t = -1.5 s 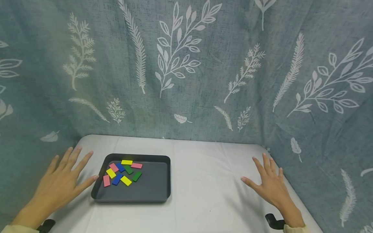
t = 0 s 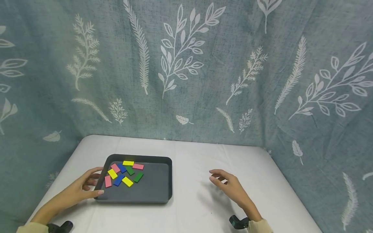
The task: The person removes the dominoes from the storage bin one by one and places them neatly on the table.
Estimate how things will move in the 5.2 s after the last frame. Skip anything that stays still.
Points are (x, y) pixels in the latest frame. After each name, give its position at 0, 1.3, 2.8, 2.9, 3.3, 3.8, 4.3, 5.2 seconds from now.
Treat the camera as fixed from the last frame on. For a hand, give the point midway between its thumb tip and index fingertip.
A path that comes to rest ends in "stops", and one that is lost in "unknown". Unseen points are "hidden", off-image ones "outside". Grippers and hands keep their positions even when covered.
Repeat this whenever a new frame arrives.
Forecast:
green domino: (138, 177) (138, 177) (138, 177) (138, 177) (138, 177) (137, 175) (137, 174) (142, 165)
right hand: (213, 172) (178, 165) (141, 166) (140, 167) (143, 170) (145, 174) (144, 173) (149, 165)

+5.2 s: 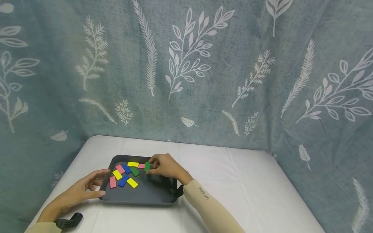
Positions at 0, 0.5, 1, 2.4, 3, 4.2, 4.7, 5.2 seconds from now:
green domino: (147, 166) (165, 162) (186, 159) (203, 166) stops
right hand: (154, 166) (171, 162) (191, 160) (208, 165) (207, 163) (176, 157) (161, 158) (148, 160)

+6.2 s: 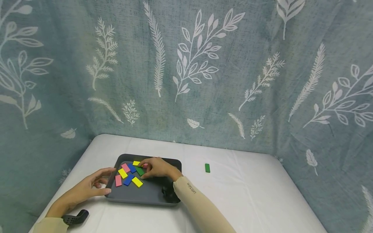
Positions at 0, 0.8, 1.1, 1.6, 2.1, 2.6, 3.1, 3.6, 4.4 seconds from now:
green domino: (140, 171) (142, 174) (142, 173) (143, 168) (157, 163) (176, 161) (195, 162) (207, 165) (213, 168)
right hand: (146, 170) (149, 172) (149, 172) (150, 167) (163, 163) (181, 161) (200, 162) (211, 164) (216, 166)

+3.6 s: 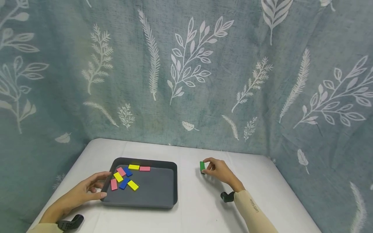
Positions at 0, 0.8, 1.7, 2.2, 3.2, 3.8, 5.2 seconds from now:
right hand: (206, 165) (211, 167) (211, 167) (206, 163) (178, 157) (163, 157) (139, 170)

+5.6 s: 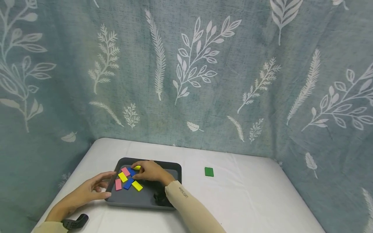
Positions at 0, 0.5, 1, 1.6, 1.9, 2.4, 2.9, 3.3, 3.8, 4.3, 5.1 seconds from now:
blue domino: (132, 172) (131, 173) (131, 175) (135, 169) (141, 166) (154, 165) (163, 165) (172, 163) (185, 162) (195, 162) (212, 166)
right hand: (139, 171) (139, 171) (138, 173) (142, 168) (148, 165) (159, 164) (169, 164) (177, 162) (189, 161) (198, 161) (215, 165)

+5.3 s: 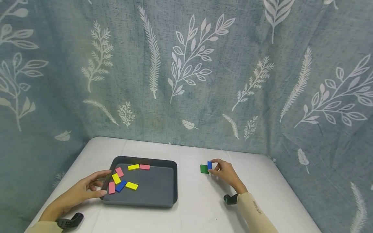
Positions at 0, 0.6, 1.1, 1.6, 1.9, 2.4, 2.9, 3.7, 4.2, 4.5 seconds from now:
right hand: (213, 164) (215, 167) (214, 167) (213, 163) (204, 161) (185, 161) (168, 165) (147, 174) (139, 181) (137, 183)

